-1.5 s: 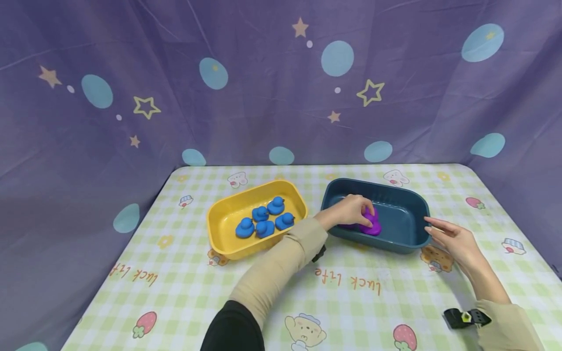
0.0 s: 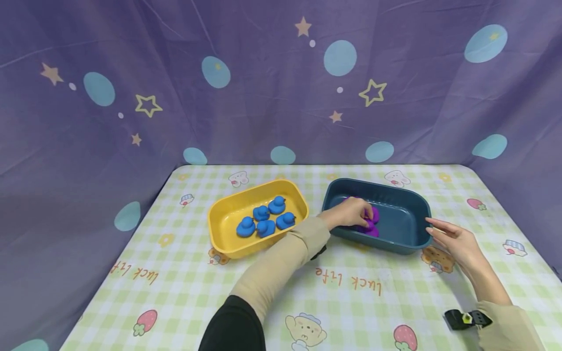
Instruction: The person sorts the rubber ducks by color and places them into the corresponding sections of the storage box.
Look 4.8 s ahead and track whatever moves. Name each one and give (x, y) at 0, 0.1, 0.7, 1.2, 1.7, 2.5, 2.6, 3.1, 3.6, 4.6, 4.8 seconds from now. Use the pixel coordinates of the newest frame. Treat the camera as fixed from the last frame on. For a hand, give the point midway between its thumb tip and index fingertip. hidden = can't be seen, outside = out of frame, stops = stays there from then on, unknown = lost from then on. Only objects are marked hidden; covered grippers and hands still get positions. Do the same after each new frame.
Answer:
left hand: (364, 223) (363, 222) (359, 222) (350, 226) (335, 229) (305, 238) (301, 240) (291, 247) (284, 253) stops

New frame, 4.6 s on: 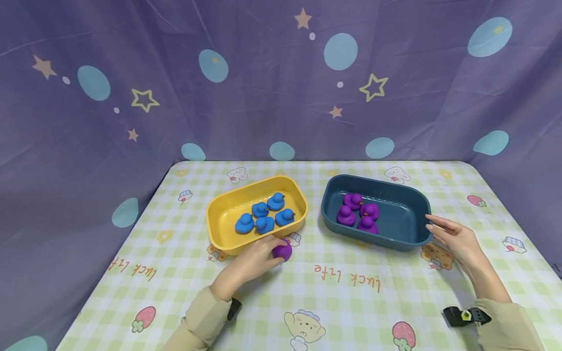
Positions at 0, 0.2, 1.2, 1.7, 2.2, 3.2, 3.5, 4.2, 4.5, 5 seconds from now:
purple rubber duck: (282, 251) (282, 251) (284, 252) (286, 252) (293, 251) (318, 233) (325, 226) (354, 217) (363, 217) (377, 218)
left hand: (279, 252) (280, 252) (282, 254) (284, 253) (290, 252) (315, 232) (323, 226) (351, 218) (361, 217) (376, 217)

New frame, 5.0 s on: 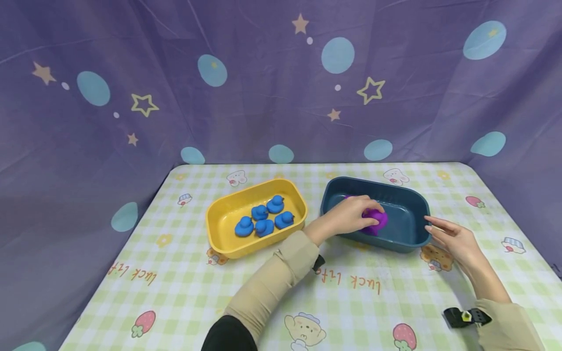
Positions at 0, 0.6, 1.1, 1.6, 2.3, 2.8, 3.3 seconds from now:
purple rubber duck: (376, 219) (387, 221) (390, 225) stops
left hand: (375, 218) (386, 218) (388, 222) (388, 225) (386, 227) (384, 224) (377, 220)

